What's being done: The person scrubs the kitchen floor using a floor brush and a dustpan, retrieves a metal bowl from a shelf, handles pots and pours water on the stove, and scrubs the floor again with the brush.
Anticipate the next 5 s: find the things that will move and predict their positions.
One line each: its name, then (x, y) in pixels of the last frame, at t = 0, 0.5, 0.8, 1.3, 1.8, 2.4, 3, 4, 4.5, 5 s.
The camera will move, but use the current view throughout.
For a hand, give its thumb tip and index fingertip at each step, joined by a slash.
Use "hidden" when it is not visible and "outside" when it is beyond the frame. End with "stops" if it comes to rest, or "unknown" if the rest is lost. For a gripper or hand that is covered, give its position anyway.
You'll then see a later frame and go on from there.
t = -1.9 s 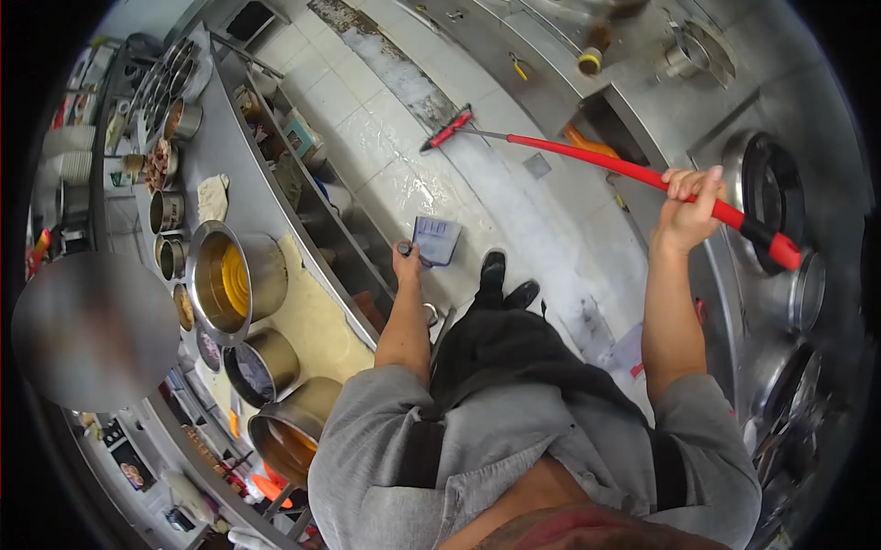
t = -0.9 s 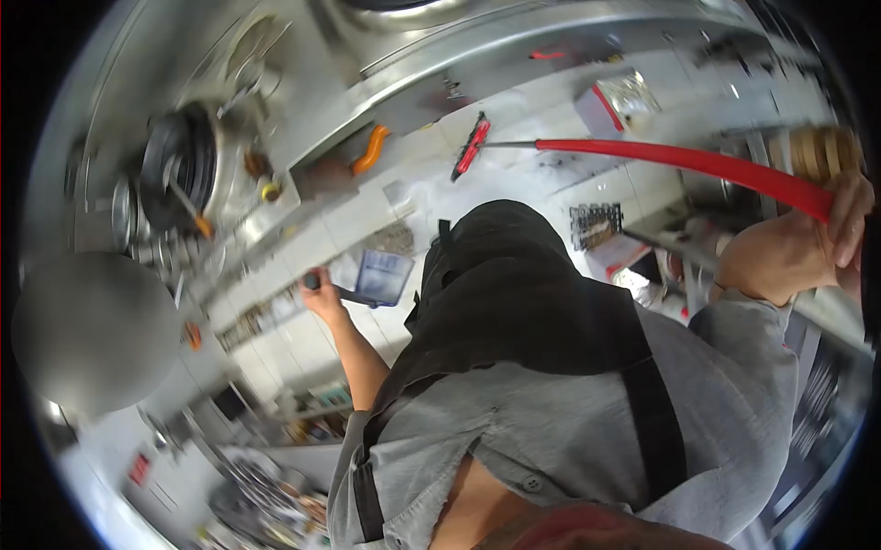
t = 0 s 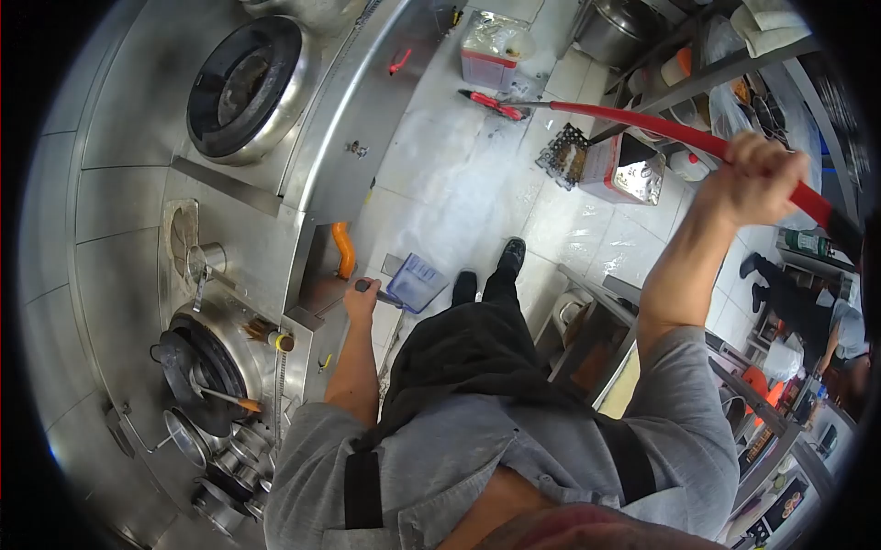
red long-handled floor brush: (654, 125) (602, 209) (532, 276) (466, 380) (479, 375) (520, 376) (465, 403) (498, 409) (494, 412) (546, 394)
blue dustpan with dark handle: (416, 283) (410, 272) (412, 289) (425, 296) (437, 278) (436, 275) (432, 279) (412, 297) (394, 288) (407, 276)
left hand: (377, 284)/(371, 284) (387, 283)/(381, 280) (387, 302)/(382, 298) (396, 316)/(393, 313) (411, 292)/(407, 290) (409, 301)/(403, 298) (409, 306)/(403, 302) (392, 340)/(388, 337) (386, 339)/(383, 337) (359, 343)/(352, 342)
right hand: (794, 153)/(762, 177) (714, 228)/(679, 254) (678, 372)/(641, 357) (492, 426)/(498, 421) (512, 542)/(519, 510) outside outside outside outside outside

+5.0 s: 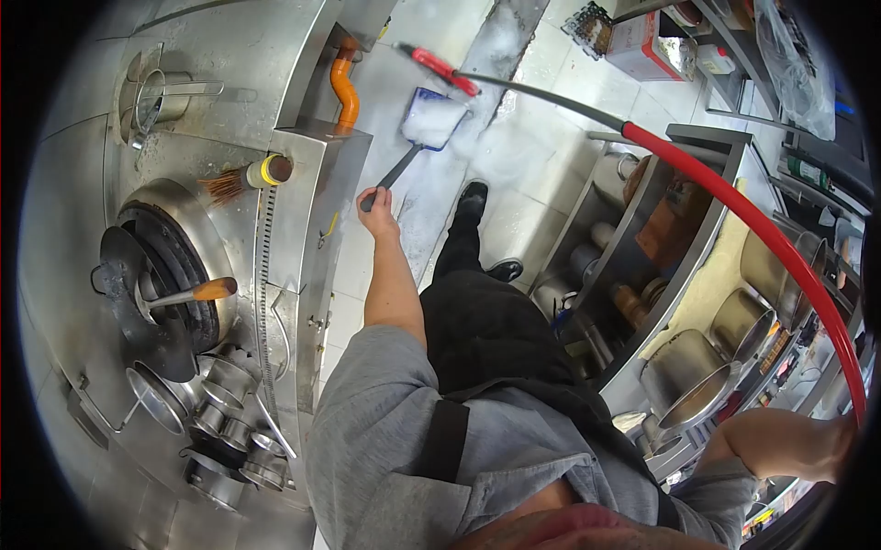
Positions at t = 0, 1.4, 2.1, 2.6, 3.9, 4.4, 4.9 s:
red long-handled floor brush: (716, 186) (555, 230) (667, 140) (751, 81) (639, 13) (664, 94) (632, 42)
blue dustpan with dark handle: (434, 118) (389, 102) (389, 102) (389, 102) (466, 104) (477, 96) (472, 95)
left hand: (383, 187)/(372, 188) (468, 236)/(459, 242) (546, 133)/(537, 139) (642, 88)/(624, 47) (452, 134)/(447, 126) (468, 99)/(460, 95) (459, 111)/(448, 107)

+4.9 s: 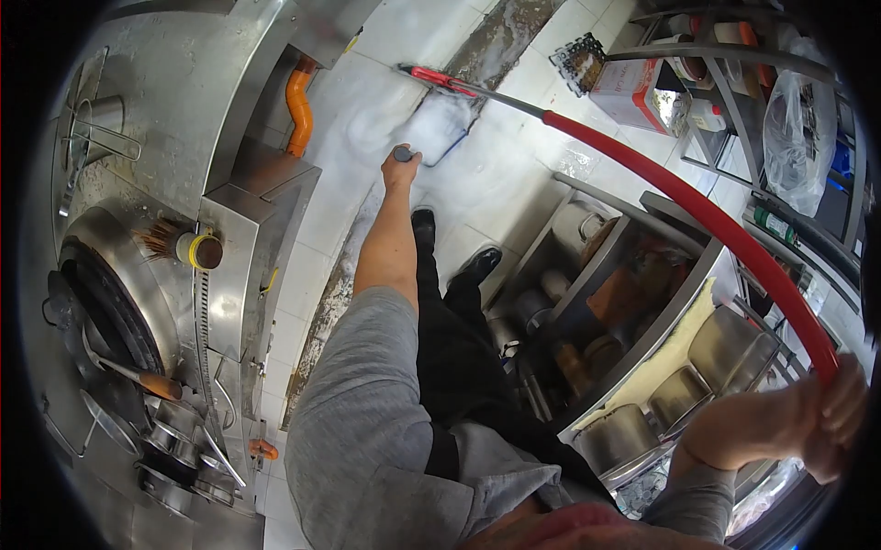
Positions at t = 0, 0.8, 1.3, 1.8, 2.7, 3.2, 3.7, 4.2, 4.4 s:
red long-handled floor brush: (654, 173) (657, 271) (738, 329) (805, 291) (849, 257) (844, 278) (826, 284) (812, 315) (811, 331)
blue dustpan with dark handle: (438, 129) (417, 140) (420, 138) (527, 91) (720, 53) (771, 146) (759, 196) (759, 218) (757, 237)
left hand: (419, 155)/(408, 148) (414, 175)/(411, 167) (394, 181)/(385, 170) unknown

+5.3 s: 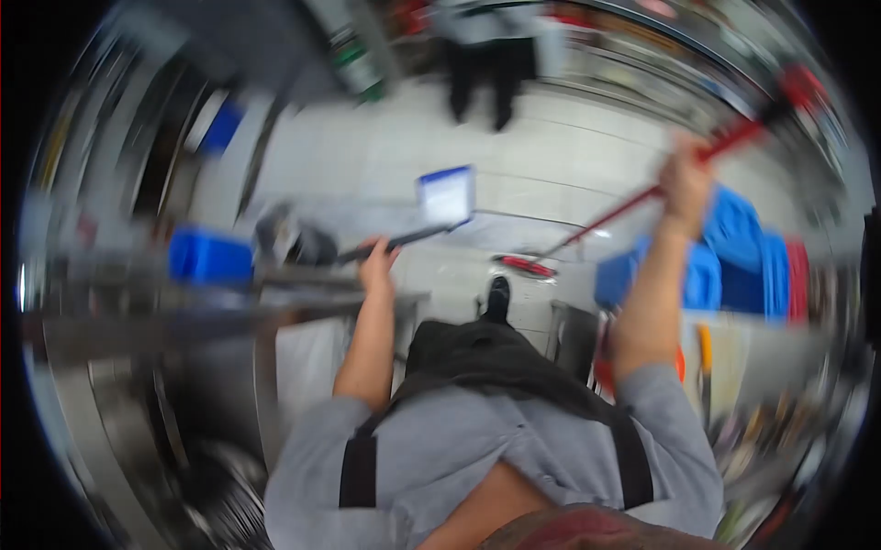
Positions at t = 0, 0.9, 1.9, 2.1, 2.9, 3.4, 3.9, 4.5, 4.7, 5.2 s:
red long-handled floor brush: (661, 188) (542, 123) (704, 168) (709, 328) outside outside outside outside outside outside
blue dustpan with dark handle: (446, 197) (259, 209) (325, 195) (415, 178) (473, 379) (499, 469) (482, 543) outside outside outside
left hand: (385, 240)/(378, 240) (300, 217)/(297, 209) (373, 133)/(372, 125) (453, 149)/(456, 139) (514, 366)/(525, 360) (496, 452)/(495, 457) (472, 537)/(478, 536) outside/(519, 549) outside outside
right hand: (676, 135)/(674, 151) (606, 24)/(607, 42) (691, 137)/(689, 165) (713, 287)/(703, 298) outside outside outside outside outside outside

